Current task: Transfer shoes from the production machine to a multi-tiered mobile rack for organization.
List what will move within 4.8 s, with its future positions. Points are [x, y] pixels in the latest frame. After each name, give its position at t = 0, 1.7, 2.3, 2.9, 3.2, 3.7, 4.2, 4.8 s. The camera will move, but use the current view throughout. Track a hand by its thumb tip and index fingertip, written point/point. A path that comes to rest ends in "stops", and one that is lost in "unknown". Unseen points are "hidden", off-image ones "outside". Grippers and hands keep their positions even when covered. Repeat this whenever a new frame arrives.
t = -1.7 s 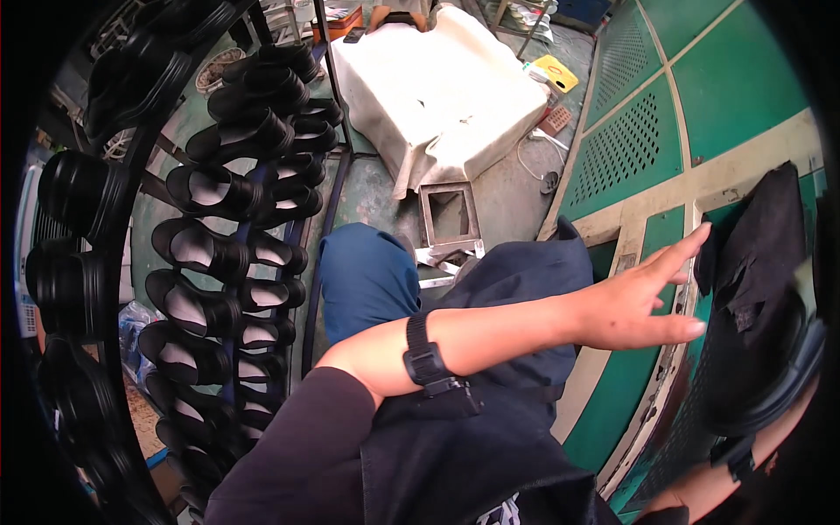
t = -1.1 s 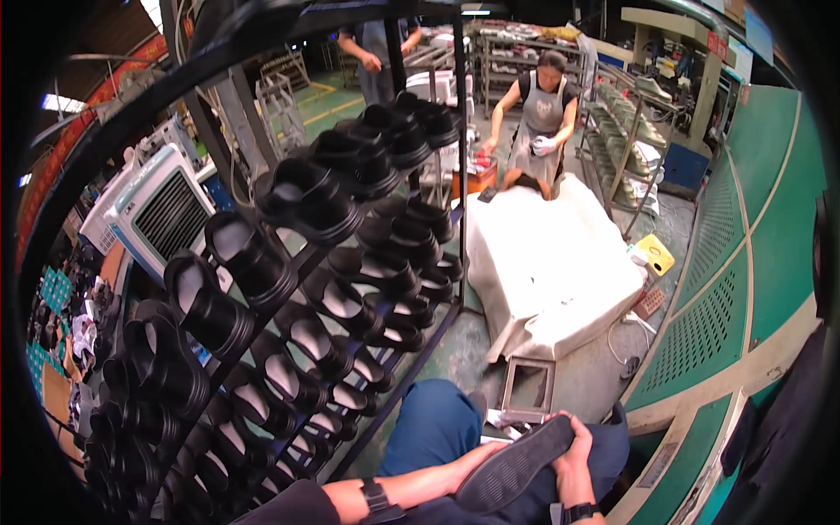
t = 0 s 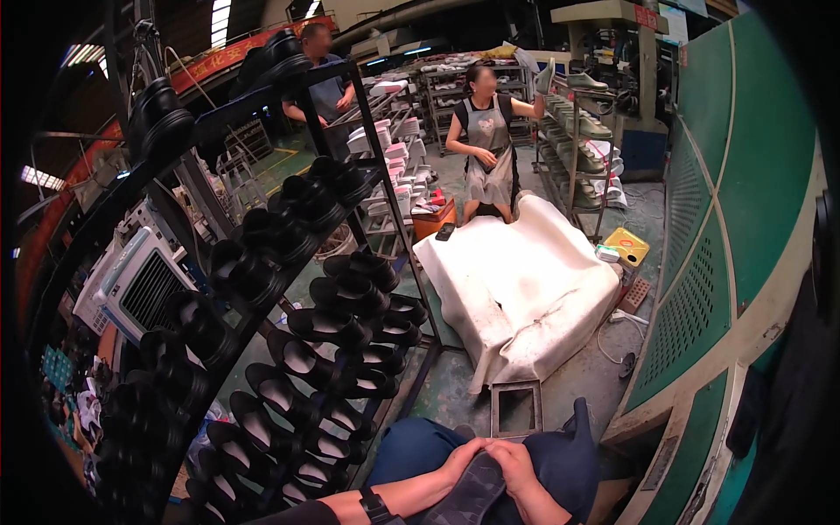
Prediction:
black slip-on shoe: [470, 493] [486, 462] [426, 420] [505, 393] [507, 360] [359, 112] [238, 73] [240, 76]
green shoe last: hidden [539, 460] [523, 300] [555, 300] stops
left hand: [486, 439]/[497, 447] [423, 496]/[465, 466] [397, 445]/[416, 419] [445, 425]/[470, 372] [518, 414]/[505, 382] [367, 226]/[325, 185] [249, 96]/[257, 62] [371, 255]/[381, 214]
right hand: [490, 448]/[479, 447] [536, 420]/[512, 420] [542, 337]/[536, 327] [529, 362]/[484, 383] [527, 372]/[511, 341] [558, 345]/[533, 331] [554, 345]/[533, 332] [550, 344]/[530, 333]

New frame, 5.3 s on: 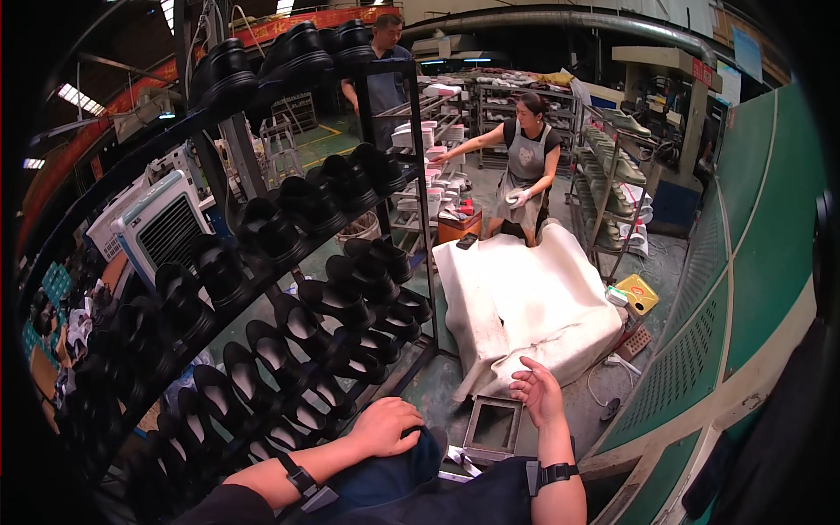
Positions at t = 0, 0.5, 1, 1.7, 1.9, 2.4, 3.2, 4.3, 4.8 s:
black slip-on shoe: hidden hidden hidden hidden hidden hidden hidden [483, 504] [466, 493]
left hand: [418, 435]/[419, 424] [412, 421]/[414, 413] [386, 413]/[395, 404] [409, 424]/[414, 414] [415, 429]/[417, 419] [416, 428]/[418, 417] [388, 426]/[400, 410] [470, 483]/[506, 508] [459, 473]/[476, 478]
right hand: [536, 369]/[523, 359] [495, 355]/[483, 343] [763, 443]/[751, 403] unknown

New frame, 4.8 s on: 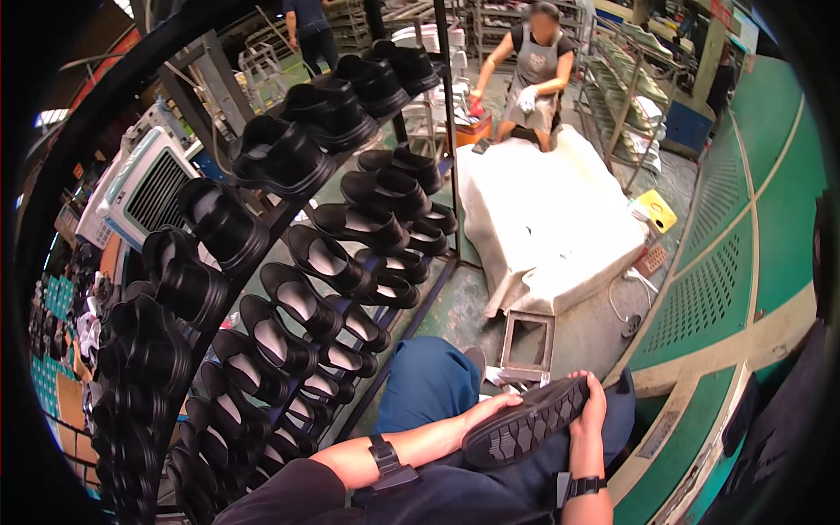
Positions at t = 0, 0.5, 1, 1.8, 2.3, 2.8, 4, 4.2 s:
black slip-on shoe: [525, 423] [511, 427] [500, 431] [495, 441] [517, 417] [521, 423] [468, 374] [396, 331]
left hand: [519, 403]/[535, 406] [503, 407]/[514, 415] [539, 348]/[531, 336] [535, 376]/[548, 384] [511, 395]/[525, 405] [506, 434]/[503, 406] [438, 417]/[441, 361] [464, 447]/[419, 430]
right hand: [593, 375]/[583, 375] [572, 372]/[560, 375] [543, 363]/[530, 362] [539, 389]/[523, 386] [580, 345]/[553, 351] [584, 348]/[561, 344] [514, 364]/[467, 342] [441, 442]/[439, 319]

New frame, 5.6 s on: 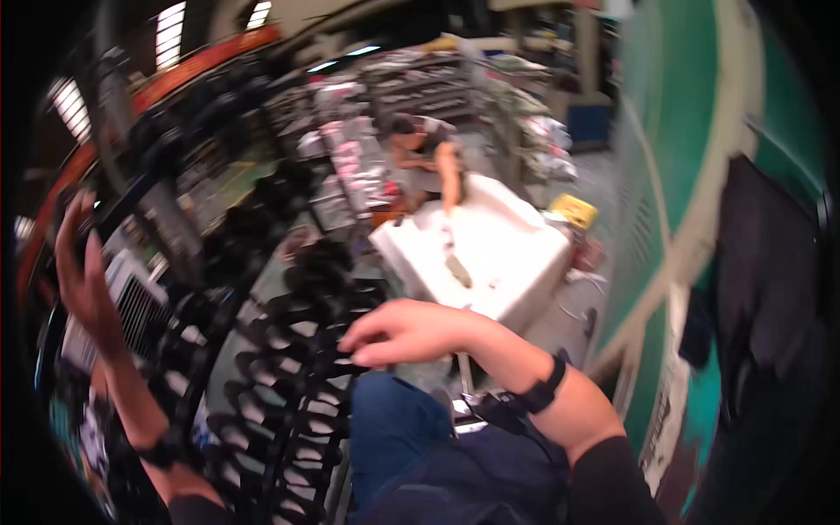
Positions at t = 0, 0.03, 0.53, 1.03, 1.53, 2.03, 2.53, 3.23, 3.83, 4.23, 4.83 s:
black slip-on shoe: hidden hidden [737, 381] [737, 381] hidden [492, 428] [465, 443] [460, 450] [454, 445] [460, 424] [472, 429]
left hand: [95, 237]/[77, 199] [124, 263]/[106, 217] [384, 391]/[384, 378] [394, 388]/[394, 374] [460, 414]/[482, 394] [463, 411]/[502, 413] [441, 407]/[456, 408] [464, 375]/[481, 377] [457, 375]/[474, 372] [443, 414]/[472, 415] [423, 434]/[457, 430]
right hand: [361, 360]/[347, 351] [356, 354]/[344, 343] [762, 317]/[763, 311] [746, 339]/[763, 324] unknown

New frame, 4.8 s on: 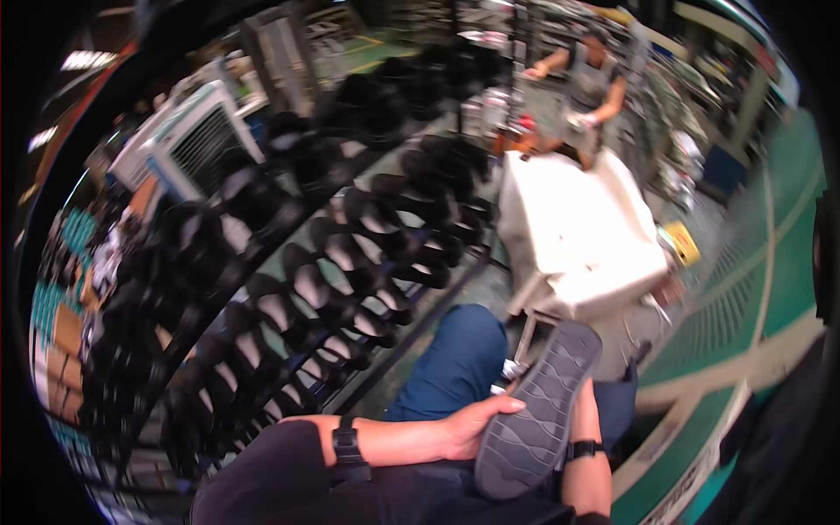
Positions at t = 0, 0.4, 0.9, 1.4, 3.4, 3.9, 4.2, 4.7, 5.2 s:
black slip-on shoe: [537, 409] [477, 314] [514, 334] [450, 19] hidden hidden hidden hidden hidden
green shoe last: hidden [554, 285] [574, 241] stops
black slip-on shoe: hidden hidden hidden hidden hidden hidden hidden [557, 394] [524, 401]
left hand: [519, 398]/[542, 407] [433, 347]/[480, 321] [487, 385]/[514, 329] [468, 241]/[448, 234] [497, 341]/[502, 327] [559, 364]/[569, 356] [680, 414]/[695, 406] [563, 383]/[575, 394] [551, 342]/[550, 346]
right hand: [578, 345]/[565, 344] [615, 333]/[579, 314] [543, 335]/[518, 308] [567, 327]/[550, 268] unknown

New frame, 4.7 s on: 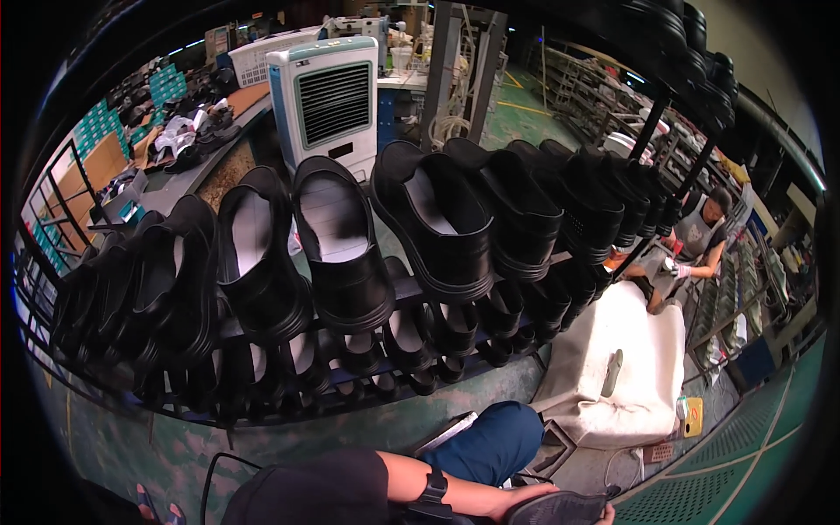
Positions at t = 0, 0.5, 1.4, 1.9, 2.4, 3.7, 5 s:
black slip-on shoe: [556, 509] [517, 499] [509, 506] [539, 503] [547, 512] [530, 459] outside
green shoe last: hidden hidden hidden hidden hidden [703, 370] [710, 478]
left hand: [569, 503]/[573, 516] [569, 463]/[561, 462] [577, 473]/[578, 483] [544, 496]/[552, 507] [557, 515]/[573, 510] [480, 489]/[515, 426] unknown
right hand: [637, 493]/[642, 477] [583, 474]/[570, 463] [586, 481]/[571, 475] [612, 474]/[595, 464] [625, 455]/[608, 446] [663, 403]/[658, 395] [625, 516]/[626, 476]

